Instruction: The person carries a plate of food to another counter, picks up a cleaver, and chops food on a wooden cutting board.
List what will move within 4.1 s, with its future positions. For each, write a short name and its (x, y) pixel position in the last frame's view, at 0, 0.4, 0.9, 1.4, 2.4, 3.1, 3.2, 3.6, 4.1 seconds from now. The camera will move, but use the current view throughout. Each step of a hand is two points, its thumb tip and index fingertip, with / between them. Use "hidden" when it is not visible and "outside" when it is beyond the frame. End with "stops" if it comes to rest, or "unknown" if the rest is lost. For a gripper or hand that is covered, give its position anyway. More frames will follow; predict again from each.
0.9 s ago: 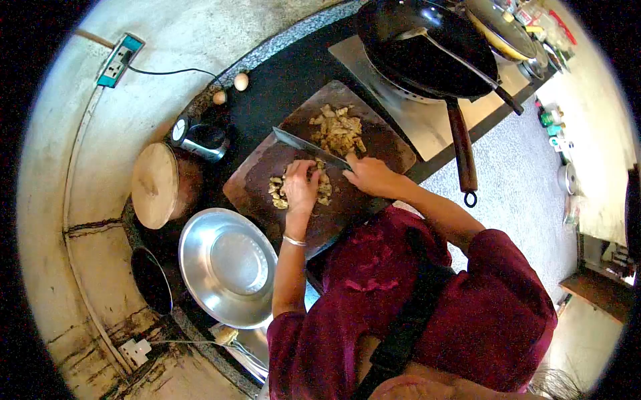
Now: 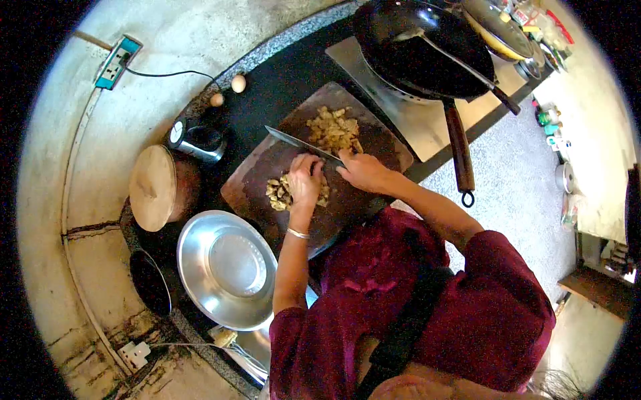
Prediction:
steel cleaver: (306, 147) (316, 138) (310, 150) (319, 146) (305, 139) (305, 143) (304, 151) (321, 158) (316, 160)
left hand: (319, 164)/(315, 160) (316, 164)/(314, 160) (315, 165)/(313, 161) (301, 169)/(298, 160) (319, 170)/(315, 166) (318, 169)/(315, 167) (318, 170)/(315, 168) (318, 169)/(315, 168) (304, 185)/(298, 173)
right hand: (338, 170)/(344, 157) (350, 167)/(356, 154) (343, 176)/(349, 163) (348, 171)/(356, 159) (341, 172)/(348, 159) (343, 172)/(351, 158) (338, 176)/(345, 162) (357, 178)/(362, 165) (349, 183)/(354, 170)

